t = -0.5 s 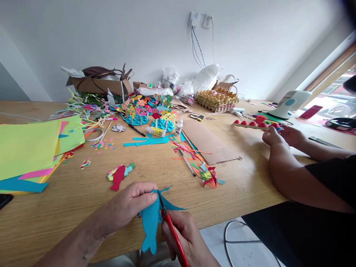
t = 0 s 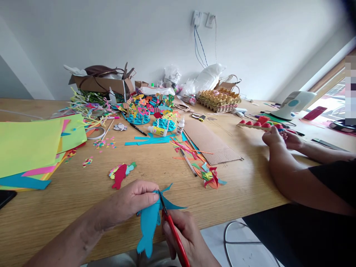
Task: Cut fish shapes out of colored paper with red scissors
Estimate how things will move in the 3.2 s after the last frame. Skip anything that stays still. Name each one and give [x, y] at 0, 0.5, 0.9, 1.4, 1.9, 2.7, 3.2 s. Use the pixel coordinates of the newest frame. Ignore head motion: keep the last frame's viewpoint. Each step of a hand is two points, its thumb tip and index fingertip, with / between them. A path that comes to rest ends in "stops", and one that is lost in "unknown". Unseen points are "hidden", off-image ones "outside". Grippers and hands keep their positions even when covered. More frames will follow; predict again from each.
red scissors: [171, 224] [171, 221] [171, 218] [169, 214] [169, 214] [178, 205] [186, 197]
blue paper fish: [149, 222] [146, 220] [147, 215] [143, 211] [141, 209] [118, 209] [123, 198]
left hand: [161, 197]/[151, 210] [160, 195]/[151, 206] [160, 195]/[153, 203] [158, 196]/[145, 200] [157, 193]/[144, 198] [129, 194]/[131, 198] [155, 211]/[167, 205]
right hand: [164, 219]/[169, 244] [166, 218]/[171, 241] [165, 213]/[172, 234] [165, 212]/[174, 231] [161, 210]/[172, 232] [174, 201]/[179, 216] [180, 193]/[188, 205]

